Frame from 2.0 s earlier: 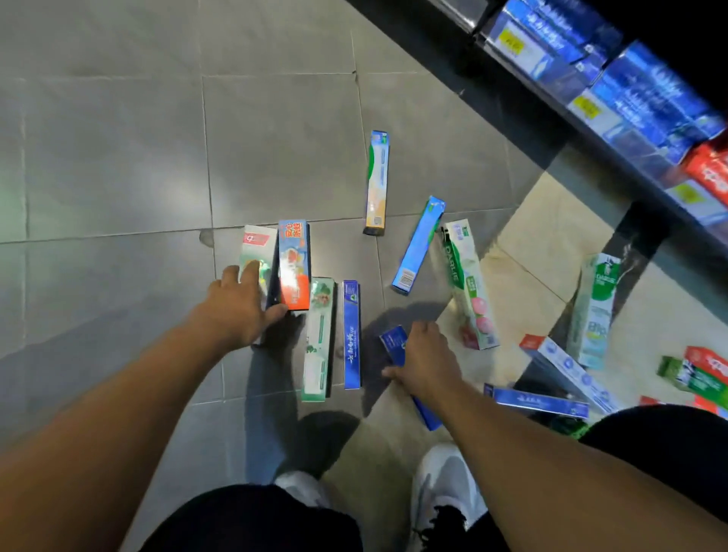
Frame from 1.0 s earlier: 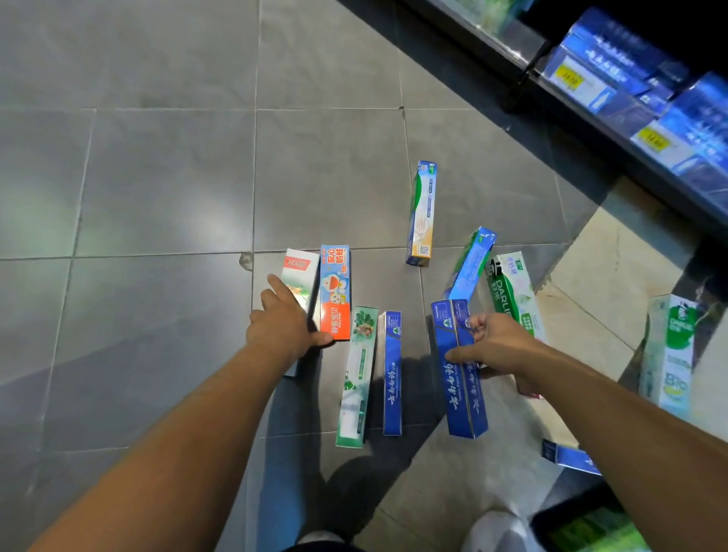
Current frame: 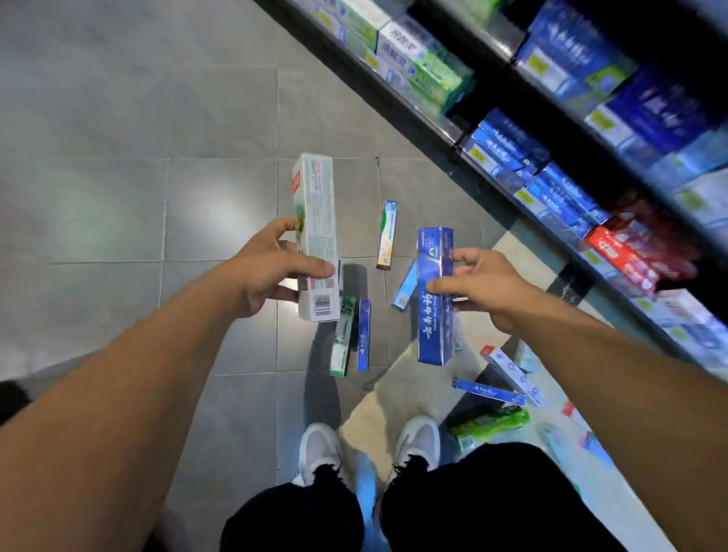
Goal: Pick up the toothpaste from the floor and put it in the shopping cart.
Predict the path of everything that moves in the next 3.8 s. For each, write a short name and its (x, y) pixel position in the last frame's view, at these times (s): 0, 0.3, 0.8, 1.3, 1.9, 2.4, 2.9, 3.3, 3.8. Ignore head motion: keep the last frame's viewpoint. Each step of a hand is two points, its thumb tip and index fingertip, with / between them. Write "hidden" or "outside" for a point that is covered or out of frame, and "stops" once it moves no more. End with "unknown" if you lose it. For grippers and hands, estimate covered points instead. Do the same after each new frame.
white toothpaste box with red logo: (316, 237) outside hidden hidden hidden hidden hidden hidden hidden
dark blue toothpaste box: (435, 296) outside hidden hidden hidden hidden hidden hidden hidden
right hand: (428, 288)/(440, 265) outside unknown

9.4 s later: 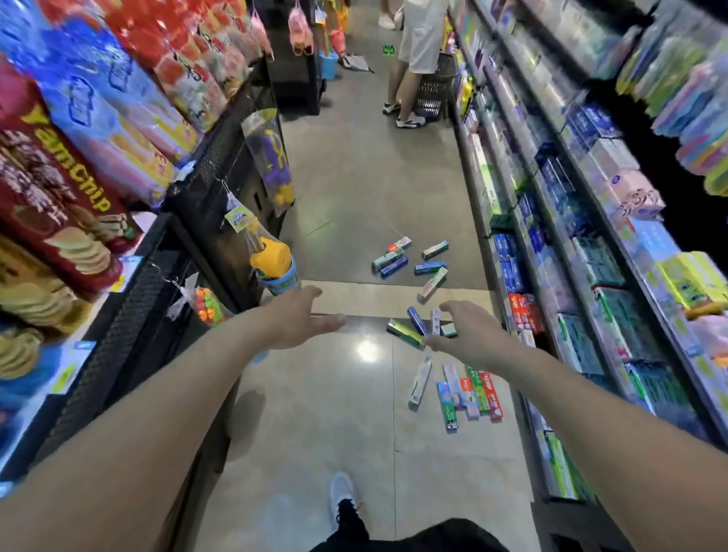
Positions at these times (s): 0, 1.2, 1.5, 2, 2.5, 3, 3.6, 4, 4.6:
white and green toothpaste box: (386, 261) (386, 261) (386, 261) (386, 261) (386, 261) (388, 261) (395, 229) (408, 160) (434, 81)
slim dark blue toothpaste box: (394, 266) (394, 266) (394, 266) (394, 266) (394, 266) (400, 266) (420, 243) (434, 181) (461, 105)
left hand: (351, 316)/(317, 301) (370, 134)/(361, 133) (379, 133)/(373, 136) (388, 214)/(382, 211) (390, 258)/(389, 254) (389, 264)/(389, 257) (395, 230)/(397, 227) (408, 157)/(409, 157) (434, 79)/(440, 78)
right hand: (422, 337)/(440, 311) (403, 147)/(421, 148) (404, 143)/(418, 149) (403, 211)/(411, 217) (394, 259)/(401, 262) (398, 262)/(404, 265) (416, 241)/(420, 242) (431, 179)/(435, 180) (460, 103)/(467, 100)

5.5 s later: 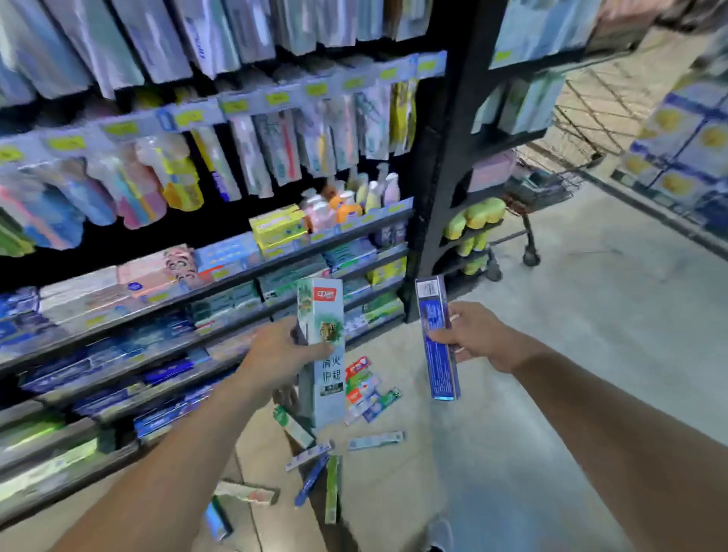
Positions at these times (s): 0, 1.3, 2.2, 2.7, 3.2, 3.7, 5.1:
white and green toothpaste box: (322, 352) (610, 169) (619, 124) (574, 117) (544, 160) (540, 175) (538, 178)
slim dark blue toothpaste box: (437, 338) (689, 186) (670, 116) (609, 109) (561, 159) (550, 175) (553, 172)
left hand: (334, 342)/(325, 331) (626, 164)/(622, 157) (633, 116)/(623, 115) (581, 110)/(576, 106) (552, 148)/(533, 154) (549, 160)/(528, 172) (573, 80)/(541, 87)
right hand: (430, 338)/(431, 329) (686, 179)/(690, 180) (668, 111)/(666, 114) (605, 107)/(607, 106) (558, 158)/(558, 156) (553, 171)/(550, 175) (584, 83)/(571, 78)

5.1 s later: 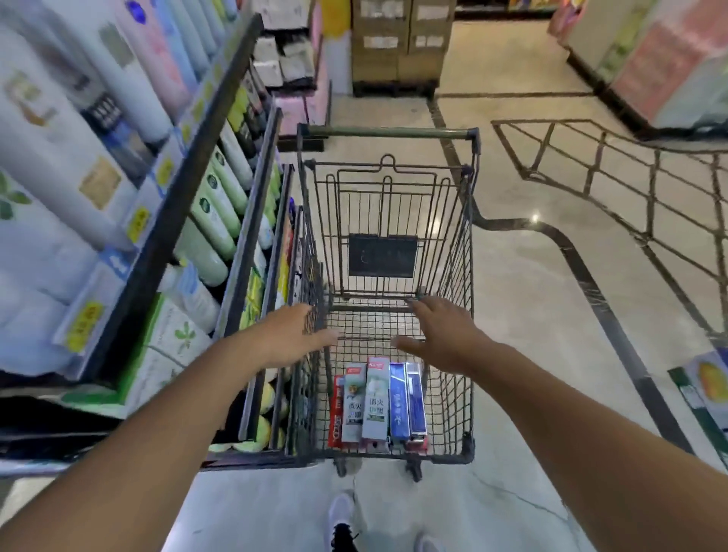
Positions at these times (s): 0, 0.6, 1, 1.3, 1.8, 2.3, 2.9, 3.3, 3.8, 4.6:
left hand: (339, 331)/(308, 300) (266, 499)/(221, 475) outside unknown
right hand: (391, 338)/(409, 295) (364, 453)/(358, 372) outside unknown

